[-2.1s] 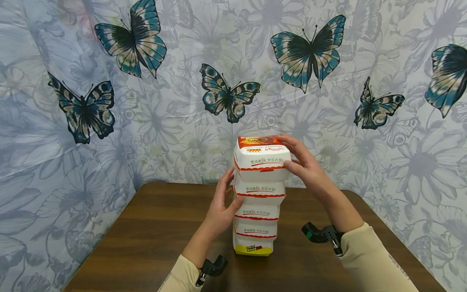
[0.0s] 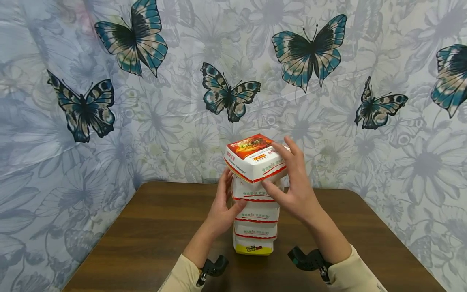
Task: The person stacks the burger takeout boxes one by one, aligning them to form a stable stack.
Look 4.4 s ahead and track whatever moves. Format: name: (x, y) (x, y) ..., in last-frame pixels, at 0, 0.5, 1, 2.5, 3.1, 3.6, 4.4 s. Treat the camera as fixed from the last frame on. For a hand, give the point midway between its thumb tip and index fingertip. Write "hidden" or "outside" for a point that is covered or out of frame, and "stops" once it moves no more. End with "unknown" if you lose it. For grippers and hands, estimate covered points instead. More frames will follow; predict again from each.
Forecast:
white burger takeout box with red printed lid: (258, 158) (260, 156) (266, 154) (266, 159) (268, 155) (267, 153) (264, 153)
right hand: (269, 163) (269, 164) (276, 161) (275, 163) (274, 158) stops

